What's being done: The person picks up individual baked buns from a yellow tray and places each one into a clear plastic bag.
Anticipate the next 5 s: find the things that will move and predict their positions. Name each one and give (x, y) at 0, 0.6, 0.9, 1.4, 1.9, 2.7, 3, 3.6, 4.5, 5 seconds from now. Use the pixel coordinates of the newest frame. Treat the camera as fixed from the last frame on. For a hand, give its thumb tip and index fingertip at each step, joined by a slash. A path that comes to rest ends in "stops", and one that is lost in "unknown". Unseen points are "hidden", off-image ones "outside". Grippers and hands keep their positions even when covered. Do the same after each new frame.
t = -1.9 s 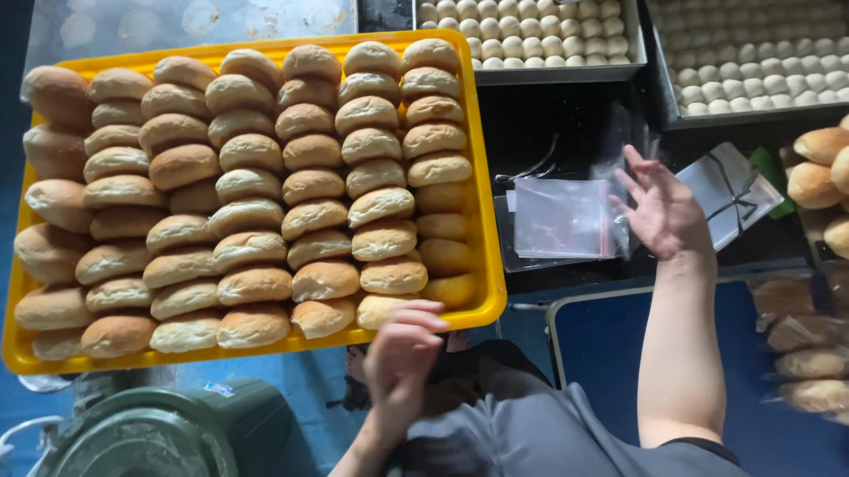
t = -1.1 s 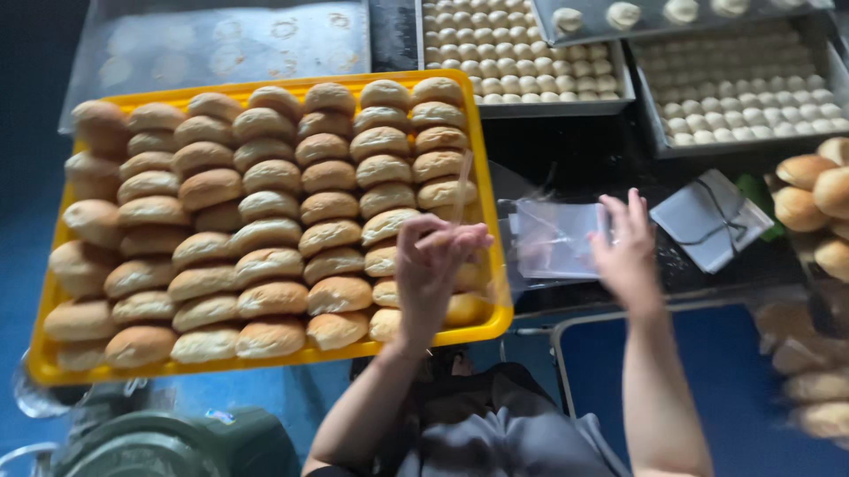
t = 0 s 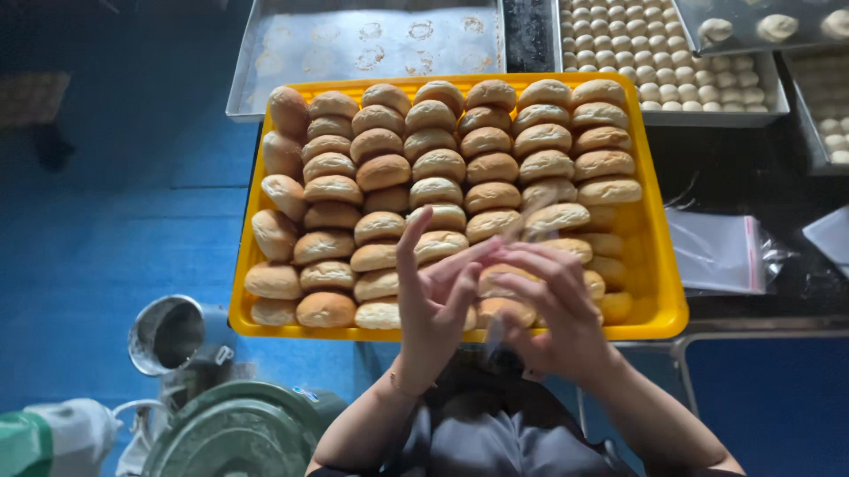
sesame bun: (609, 191) (609, 191) (605, 190) (632, 205) (547, 259) (503, 240) (502, 236) (495, 240) (554, 251) (580, 267)
clear plastic bag: (511, 258) (469, 249) (444, 196) (457, 194) (499, 218) (497, 228) (502, 232) (500, 244) (559, 248) (584, 249)
left hand: (485, 277)/(430, 216) (416, 260)/(446, 241) (429, 263)/(455, 235) (470, 257)/(501, 232) (518, 291)/(548, 265) (490, 266)/(409, 208) (504, 276)/(451, 212) (509, 285)/(476, 244) (490, 245)/(519, 239) (542, 290)/(527, 274)
right hand: (488, 313)/(491, 280) (572, 268)/(580, 265) (624, 164)/(618, 186) (659, 217)/(652, 215) (587, 273)/(585, 257) (544, 273)/(549, 241) (542, 270)/(558, 236) (531, 281)/(557, 231) (613, 258)/(606, 249) (631, 237)/(638, 229)

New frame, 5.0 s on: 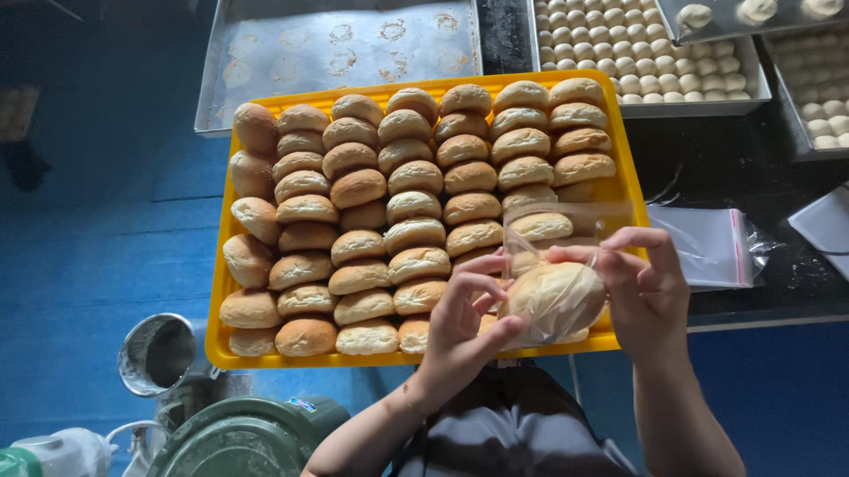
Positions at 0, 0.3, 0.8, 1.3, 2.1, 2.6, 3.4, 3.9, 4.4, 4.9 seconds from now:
sesame bun: (556, 299) (551, 307) (543, 315) (547, 335) (606, 325) (598, 307) (592, 334) (558, 336) (565, 331) (577, 320)
clear plastic bag: (558, 281) (556, 289) (548, 296) (557, 312) (612, 316) (606, 291) (595, 320) (560, 335) (567, 333) (579, 322)
thin adhesive backing strip: hidden hidden (573, 222) (604, 244) (687, 230) (667, 243) hidden hidden hidden hidden
left hand: (518, 326)/(502, 309) (514, 308)/(511, 301) (487, 294)/(485, 288) (524, 305)/(515, 281) (578, 334)/(557, 310) (562, 299)/(548, 302) (530, 315)/(521, 305) (492, 329)/(505, 331) (492, 311)/(505, 336) (525, 320)/(524, 317)
right hand: (607, 267)/(613, 257) (598, 284)/(615, 261) (610, 285)/(641, 266) (575, 298)/(583, 295) (763, 189)/(759, 189) (686, 222)/(694, 214) (656, 289)/(648, 287) (618, 295)/(612, 287) (638, 303)/(621, 308) (625, 311)/(637, 286)

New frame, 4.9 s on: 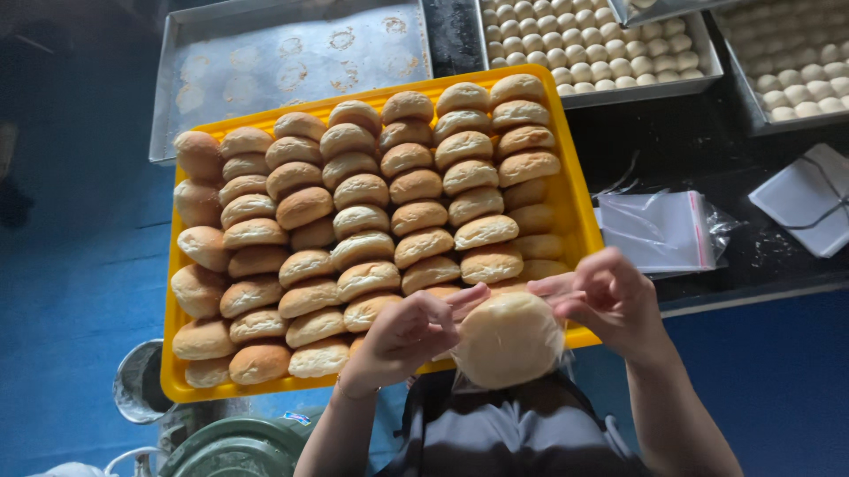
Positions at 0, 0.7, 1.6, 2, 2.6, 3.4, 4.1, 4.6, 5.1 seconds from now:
sesame bun: (507, 339) outside outside outside outside outside outside hidden hidden
clear plastic bag: (508, 342) outside outside outside outside outside outside hidden hidden
clear plastic bag: hidden hidden (643, 235) (643, 235) (679, 216) (654, 268) (534, 232) (573, 244) (506, 311)
left hand: (456, 343)/(451, 341) (515, 350)/(517, 340) (485, 357)/(486, 339) (464, 376)/(466, 363) (445, 392)/(449, 378) (615, 345)/(566, 240) (496, 277)/(485, 269) (537, 311)/(513, 287) (490, 322)/(468, 254)
right hand: (563, 322)/(574, 295) outside (823, 325)/(828, 312) (677, 256)/(702, 254) (744, 215)/(736, 210) (753, 289)/(754, 267) (735, 221)/(735, 209) (672, 271)/(620, 216) (511, 311)/(515, 298)

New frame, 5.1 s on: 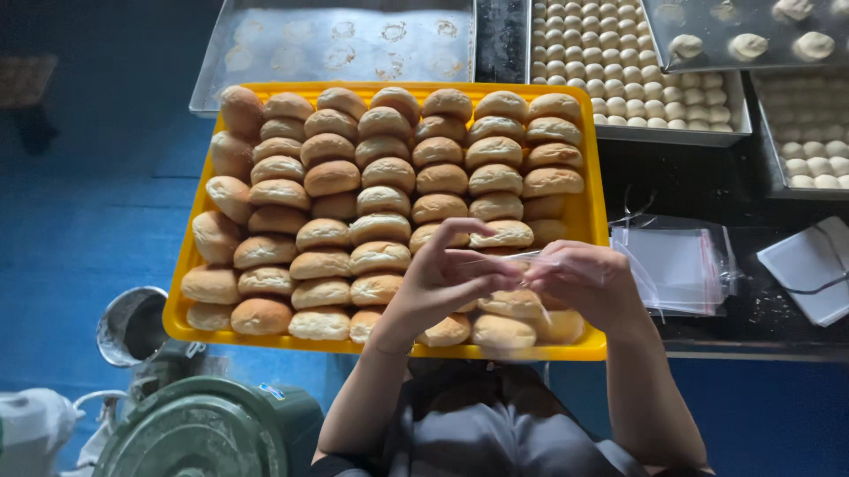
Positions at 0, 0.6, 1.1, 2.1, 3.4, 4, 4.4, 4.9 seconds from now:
sesame bun: (553, 182) (553, 182) (553, 182) (559, 185) (478, 239) (467, 243) (465, 243) (440, 228)
clear plastic bag: (520, 291) (518, 268) (482, 247) (377, 194) (468, 215) (472, 231) (472, 247) (447, 238)
left hand: (505, 296)/(495, 231) (501, 276)/(477, 236) (431, 237)/(443, 239) (361, 250)/(380, 234) (466, 298)/(496, 292) (449, 292)/(441, 238) (450, 304)/(438, 241) (441, 268)/(437, 252)
right hand: (525, 293)/(530, 281) (541, 271)/(573, 258) (482, 305)/(481, 299) (575, 192)/(571, 192) (501, 290)/(525, 259) (495, 291)/(512, 253) (502, 278)/(521, 249) (489, 284)/(510, 243)

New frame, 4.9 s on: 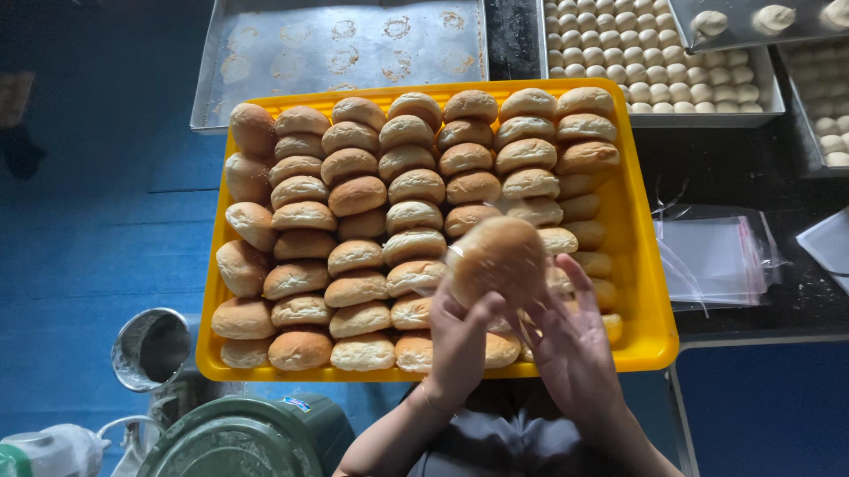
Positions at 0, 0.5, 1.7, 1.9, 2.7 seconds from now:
sesame bun: (497, 262) (508, 270) (605, 346) (593, 352) (596, 369)
clear plastic bag: (500, 269) (502, 291) (587, 310) (580, 315) (575, 345)
left hand: (499, 303)/(489, 283) (474, 284)/(475, 264) (509, 301)/(522, 301) (523, 301)/(516, 304) (539, 339)/(536, 302)
right hand: (555, 320)/(566, 269) (566, 304)/(568, 290) (671, 304)/(697, 283) (656, 310)/(688, 284) (557, 305)/(563, 299)

